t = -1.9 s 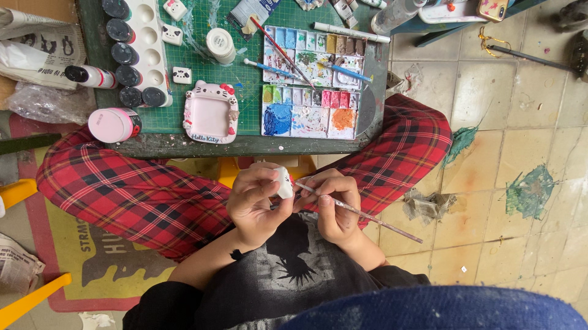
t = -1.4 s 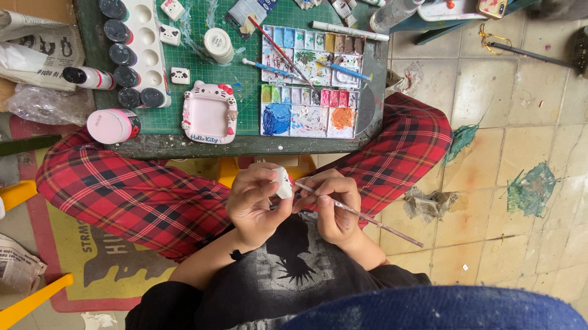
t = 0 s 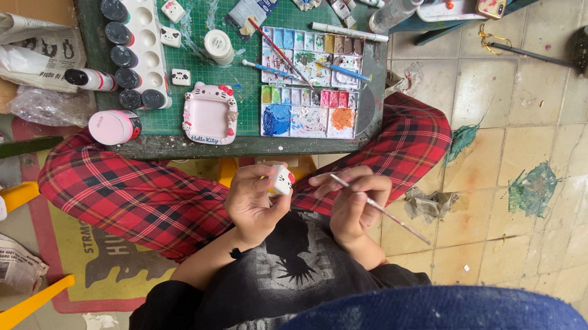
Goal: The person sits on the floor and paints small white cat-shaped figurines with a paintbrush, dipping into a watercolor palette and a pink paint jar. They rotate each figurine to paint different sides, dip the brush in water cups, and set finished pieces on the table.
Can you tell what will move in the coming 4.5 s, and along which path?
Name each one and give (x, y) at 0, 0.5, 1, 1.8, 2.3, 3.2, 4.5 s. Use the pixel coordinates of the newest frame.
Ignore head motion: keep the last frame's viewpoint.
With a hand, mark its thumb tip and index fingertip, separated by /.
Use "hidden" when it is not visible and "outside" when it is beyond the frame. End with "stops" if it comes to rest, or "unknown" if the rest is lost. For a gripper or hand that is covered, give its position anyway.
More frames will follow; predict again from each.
white cat figurine with red bow: (282, 180) (280, 176) (282, 174) (276, 165) (282, 176) (283, 179) (282, 164)
long thin paint-stained paintbrush: (379, 208) (365, 190) (358, 205) (365, 193) (363, 195) (359, 190) (396, 141)
left hand: (290, 194)/(271, 182) (287, 187)/(265, 172) (288, 187)/(272, 170) (279, 177)/(267, 154) (282, 188)/(275, 162) (283, 190)/(277, 165) (284, 178)/(272, 154)
right hand: (358, 192)/(355, 184) (337, 180)/(340, 176) (321, 187)/(327, 183) (329, 179)/(339, 175) (322, 189)/(333, 183) (318, 187)/(331, 183) (370, 125)/(373, 125)

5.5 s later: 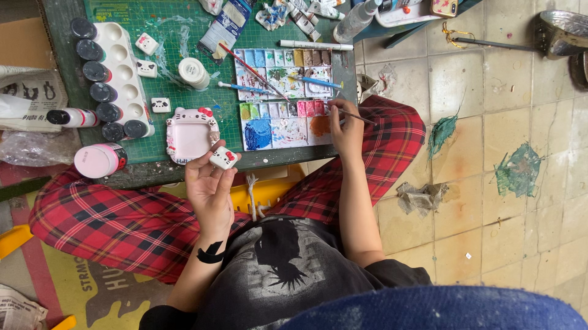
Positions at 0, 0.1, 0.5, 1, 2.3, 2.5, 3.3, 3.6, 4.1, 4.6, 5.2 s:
white cat figurine with red bow: (223, 158) (221, 159) (221, 160) (222, 162) (269, 176) (270, 182) (271, 187) (271, 188) (270, 188) (270, 189) (273, 184)
long thin paint-stained paintbrush: (352, 115) (351, 114) (351, 113) (350, 113) (346, 176) (352, 184) (353, 189) (353, 189) (355, 191) (354, 188) (359, 182)
left hand: (230, 171)/(210, 154) (227, 170)/(209, 154) (227, 171)/(208, 156) (226, 174)/(209, 157) (273, 189)/(260, 168) (277, 197)/(261, 175) (281, 202)/(263, 180) stops
right hand: (332, 106)/(332, 102) (331, 106)/(332, 104) (332, 105)/(335, 107) (330, 109)/(333, 111) (308, 179)/(318, 174) (310, 185)/(323, 180) (304, 190)/(320, 185) (303, 189)/(318, 185) (302, 191)/(317, 187) (305, 189)/(318, 184) (319, 183)/(331, 178)

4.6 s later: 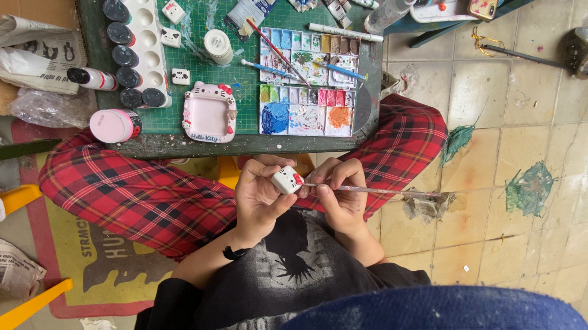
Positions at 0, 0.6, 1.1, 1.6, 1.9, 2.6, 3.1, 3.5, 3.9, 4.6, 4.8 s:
white cat figurine with red bow: (288, 180) (291, 176) (271, 155) (217, 103) (215, 98) (221, 38) (221, 32) stops
long thin paint-stained paintbrush: (371, 190) (377, 184) (368, 143) (355, 124) (356, 124) (361, 130) (362, 120) (360, 122) (364, 130) (348, 132) (318, 135)
small red paint jar: (127, 38) (127, 38) (127, 38) (127, 38) (127, 38) (127, 38) (127, 38) (127, 38) (123, 29) (145, 72) (213, 115)
dark gray paint jar lid: (119, 33) (119, 33) (119, 33) (119, 33) (119, 33) (119, 33) (119, 33) (119, 33) (118, 25) (125, 51) (214, 97)
left hand: (291, 197)/(277, 171) (293, 195)/(278, 169) (281, 165)/(254, 145) (228, 109)/(204, 91) (230, 107)/(203, 89) (236, 48)/(205, 28) (164, 74)/(130, 57) (139, 65)/(132, 63) (151, 40)/(125, 19) (135, 65)/(143, 43) (225, 105)/(224, 80)
right hand: (320, 185)/(334, 182) (335, 180)/(348, 177) (335, 130)/(340, 127) (324, 115)/(326, 110) (324, 116)/(326, 111) (333, 120)/(335, 116) (333, 111)/(336, 106) (331, 113)/(333, 108) (342, 117)/(338, 114) (329, 114)/(317, 110) (293, 118)/(287, 108)

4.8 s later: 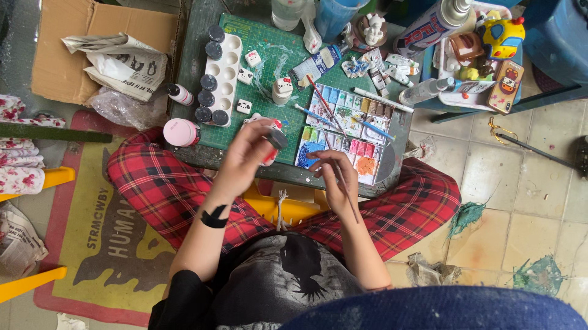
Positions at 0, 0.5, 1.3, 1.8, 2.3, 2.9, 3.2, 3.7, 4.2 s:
long thin paint-stained paintbrush: (343, 183) (307, 184) (354, 230) (372, 213) (335, 220) (335, 217) (338, 218) (360, 198) (333, 221)
small red paint jar: (270, 151) (273, 159) (277, 169) (293, 179) (295, 185) (297, 186) (296, 186) (296, 190) (293, 193)
dark gray paint jar lid: (277, 138) (299, 163) (333, 199) (301, 164) (302, 166) (303, 167) (302, 166) (299, 167) (297, 168)
left hand: (272, 143)/(275, 123) (287, 152)/(295, 160) (281, 146)/(281, 178) (279, 159)/(299, 185) (280, 163)/(300, 189) (284, 164)/(301, 190) (282, 165)/(300, 189) (278, 169)/(297, 190) (276, 170)/(297, 193)
right hand: (324, 164)/(320, 155) (288, 173)/(298, 164) (321, 199)/(337, 202) (351, 195)/(341, 184) (308, 201)/(320, 201) (306, 197)/(319, 196) (314, 200)/(325, 200) (342, 193)/(348, 192) (304, 202)/(316, 202)

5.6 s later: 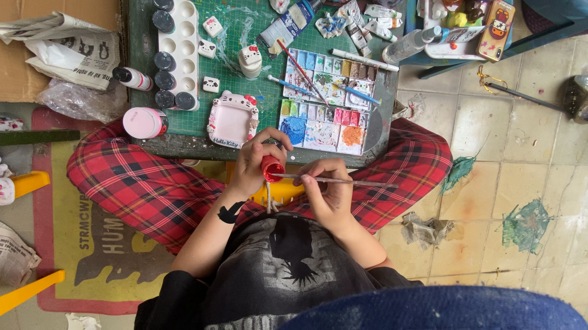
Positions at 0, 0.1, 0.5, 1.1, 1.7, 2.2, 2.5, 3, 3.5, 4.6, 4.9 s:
long thin paint-stained paintbrush: (331, 181) (338, 176) (334, 160) (330, 185) (333, 179) (336, 166) (330, 190) (329, 183) (339, 176) (339, 190) (337, 181)
left hand: (254, 145)/(281, 168) (254, 145)/(281, 168) (254, 146)/(279, 168) (262, 150)/(283, 168) (260, 151)/(282, 168) (256, 149)/(279, 171) (261, 153)/(282, 174) (260, 151)/(282, 173) (259, 150)/(281, 173) (266, 153)/(286, 171) (264, 153)/(284, 170)
right hand: (305, 176)/(314, 171) (314, 171)/(321, 168) (330, 156)/(328, 158) (303, 179)/(312, 174) (306, 176)/(313, 171) (327, 164)/(327, 162) (302, 183)/(310, 178) (301, 181)/(309, 174) (315, 173)/(321, 168) (307, 185)/(315, 180) (319, 178)/(323, 172)

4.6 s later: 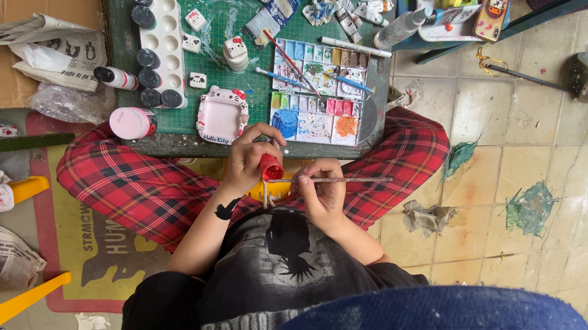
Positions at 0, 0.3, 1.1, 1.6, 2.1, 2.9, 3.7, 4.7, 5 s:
long thin paint-stained paintbrush: (335, 180) (333, 171) (379, 132) (369, 141) (372, 138) (320, 168) (318, 148) (298, 152) (302, 132)
small red paint jar: (271, 169) (271, 169) (253, 170) (250, 169) (253, 169) (271, 156) (276, 144) (269, 136) (253, 123)
dark gray paint jar lid: (264, 140) (264, 140) (248, 147) (246, 145) (248, 145) (292, 142) (287, 141) (282, 135) hidden
left hand: (257, 146)/(280, 164) (256, 146)/(279, 162) (230, 150)/(257, 167) (228, 149)/(255, 166) (231, 149)/(258, 165) (249, 137)/(279, 155) (263, 122)/(266, 143) (273, 141)/(260, 127) (252, 132)/(249, 110)
right hand: (303, 176)/(311, 171) (314, 169)/(319, 163) (362, 119)/(366, 123) (354, 129)/(357, 128) (357, 129)/(360, 128) (291, 154)/(314, 146) (288, 154)/(312, 143) (281, 145)/(300, 135) (290, 123)/(296, 125)

